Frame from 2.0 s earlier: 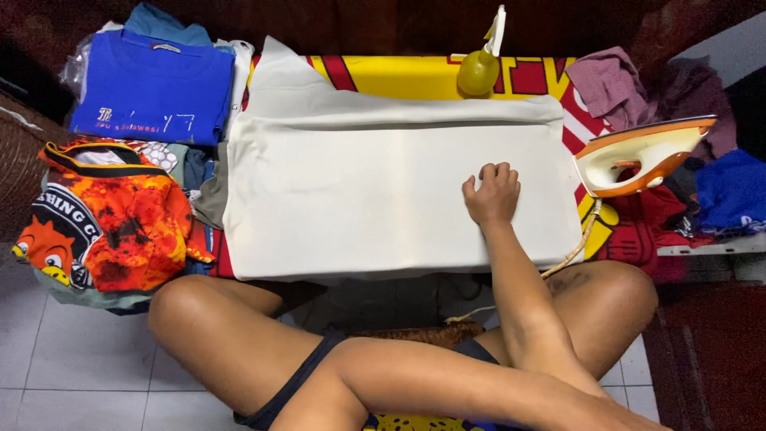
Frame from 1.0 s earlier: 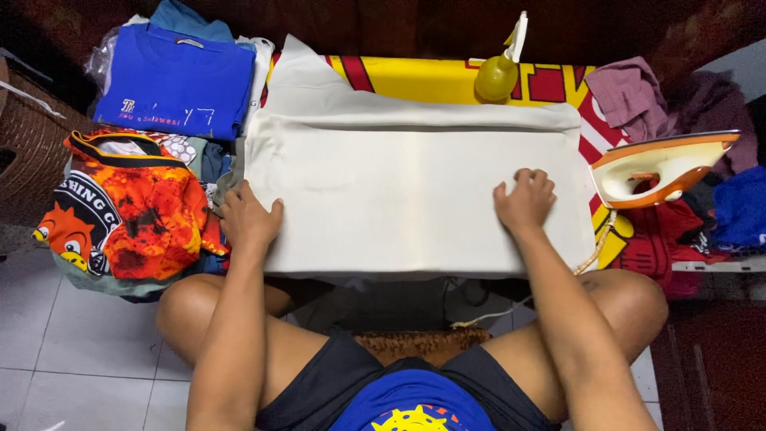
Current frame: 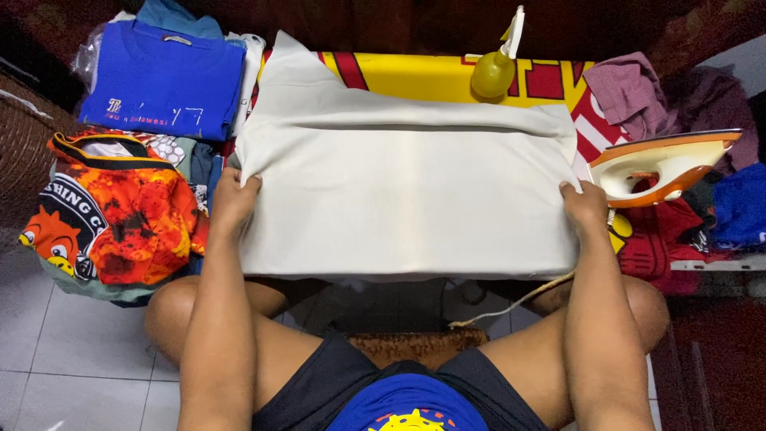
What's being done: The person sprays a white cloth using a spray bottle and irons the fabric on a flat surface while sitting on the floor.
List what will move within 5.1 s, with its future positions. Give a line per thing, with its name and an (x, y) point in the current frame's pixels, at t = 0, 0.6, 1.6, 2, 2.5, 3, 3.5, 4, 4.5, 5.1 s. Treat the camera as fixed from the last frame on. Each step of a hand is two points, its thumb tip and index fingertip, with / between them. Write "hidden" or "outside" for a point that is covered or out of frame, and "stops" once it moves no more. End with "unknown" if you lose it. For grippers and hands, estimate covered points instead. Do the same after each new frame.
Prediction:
white shirt: (407, 188) (401, 164) (402, 161) (400, 167) (399, 165) stops
left hand: (255, 178)/(246, 178) (233, 101)/(218, 98) (244, 204)/(226, 187) (272, 215)/(257, 200) (399, 189)/(386, 159) (362, 151)/(339, 130) (324, 161)/(295, 138) (328, 177)/(319, 158) (389, 207)/(368, 176) (343, 177)/(311, 154)
right hand: (568, 183)/(577, 185) (589, 109)/(594, 112) (590, 185)/(597, 184) (565, 201)/(582, 197) (482, 179)/(506, 160) (505, 174)/(535, 166) (506, 175)/(535, 165) (513, 178)/(542, 169) stops

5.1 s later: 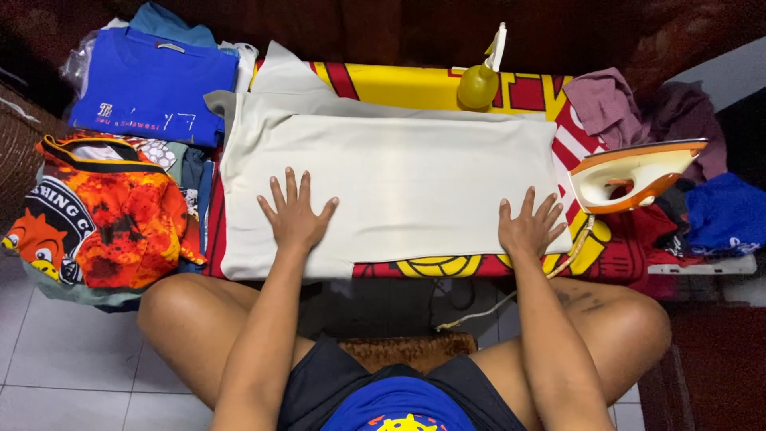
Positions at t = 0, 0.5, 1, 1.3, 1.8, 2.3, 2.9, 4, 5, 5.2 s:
orange and white iron: (633, 175) (633, 175) (633, 175) (633, 175) (637, 174) (640, 163) (567, 168) (409, 214) (551, 218) (559, 215)
left hand: (335, 201)/(303, 177) (293, 178)/(260, 163) (283, 175)/(248, 160) (289, 182)/(255, 162) (417, 282)/(417, 235) (417, 285)/(415, 238) (410, 263)/(399, 218) (328, 210)/(305, 190) (332, 206)/(300, 185) (331, 205)/(298, 184)
right hand: (505, 204)/(532, 193) (507, 204)/(533, 193) (506, 204)/(533, 193) (507, 206)/(534, 191) (609, 203)/(631, 215) (633, 180)/(655, 185) (573, 178)/(579, 175) (405, 199)/(409, 179) (564, 196)/(579, 188) (563, 194)/(584, 198)

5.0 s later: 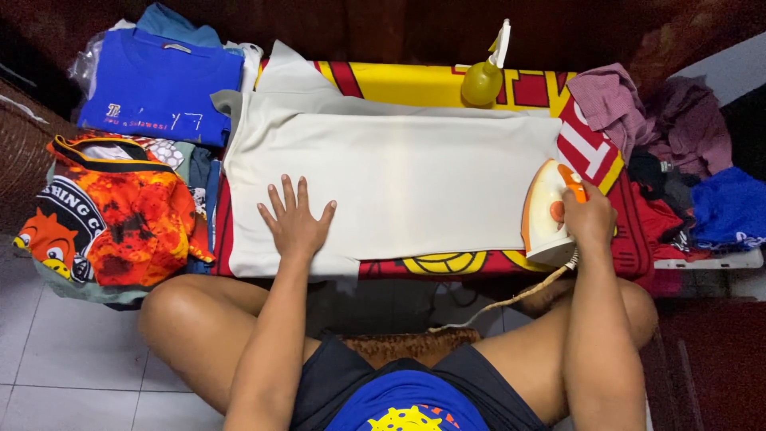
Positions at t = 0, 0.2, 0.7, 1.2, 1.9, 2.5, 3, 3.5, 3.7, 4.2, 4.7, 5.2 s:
orange and white iron: (554, 213) (563, 209) (644, 152) (638, 178) (637, 186) stops
yellow spray bottle: (483, 79) (483, 79) (483, 79) (483, 79) (483, 79) (482, 69) (485, 127) (453, 234) (439, 223) (350, 268) (411, 259) (538, 278)
left hand: (334, 202)/(301, 182) (333, 202)/(300, 181) (330, 201)/(297, 177) (331, 198)/(298, 175) (371, 183)/(343, 163) (363, 178)/(340, 155) (366, 183)/(343, 161) (311, 209)/(309, 190) (252, 218)/(253, 200) (244, 210)/(252, 208) (257, 216)/(265, 214) (268, 220)/(270, 218)
right hand: (568, 191)/(582, 182) (567, 188)/(588, 192) (635, 174)/(662, 184) (612, 203)/(643, 207) (498, 113)/(530, 95) (492, 43)/(503, 40) (504, 92)/(508, 96) (445, 219)/(450, 198) (432, 224)/(431, 203) (347, 278)/(341, 260) (406, 267)/(404, 249) (514, 249)/(526, 244)

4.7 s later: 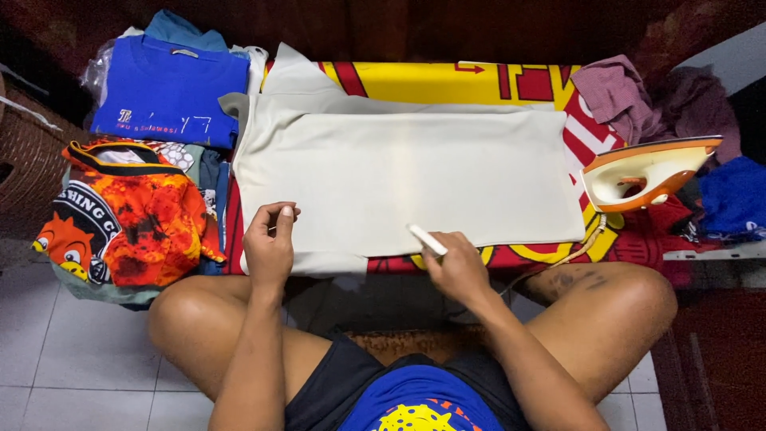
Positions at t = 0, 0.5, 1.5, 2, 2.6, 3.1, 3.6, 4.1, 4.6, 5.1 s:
yellow spray bottle: (431, 248) (555, 264) (517, 262) (364, 249) (478, 250) (521, 276) (390, 275) (464, 190) (492, 107) (501, 42)
left hand: (286, 209)/(293, 206) (294, 213)/(295, 212) (277, 207)/(280, 204) (256, 207)/(261, 205) (241, 211)/(248, 209) (256, 210)/(263, 208) (276, 211)/(280, 207) (373, 209)/(372, 205) (399, 192)/(381, 168) (396, 193)/(378, 163)
right hand: (426, 256)/(423, 239) (531, 237)/(541, 232) (496, 247)/(498, 232) (363, 261)/(363, 249) (459, 234)/(465, 218) (518, 241)/(530, 240) (371, 258)/(373, 241) (454, 178)/(479, 162) (475, 118)/(511, 101) (487, 47)/(517, 42)

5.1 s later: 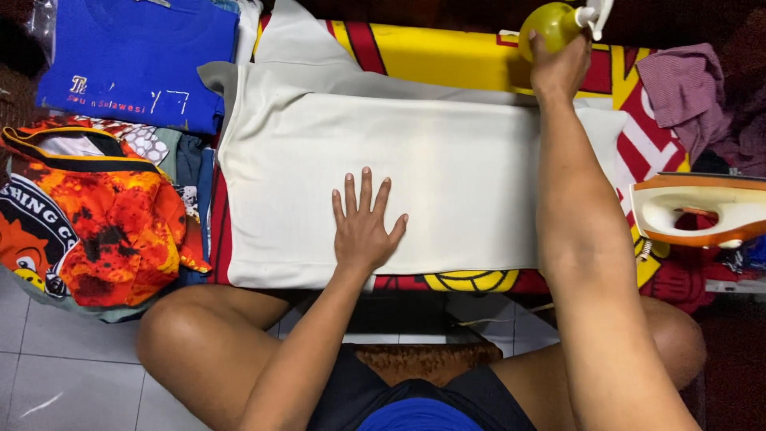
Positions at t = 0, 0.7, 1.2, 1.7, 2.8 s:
orange and white iron: (704, 211) (704, 211) (702, 203) (709, 184) (541, 216)
yellow spray bottle: (553, 30) (528, 54) (530, 68) stops
right hand: (532, 32)/(572, 29) (512, 76)/(577, 36) (765, 220)/outside (689, 214)/(720, 207) (556, 220)/(567, 186)

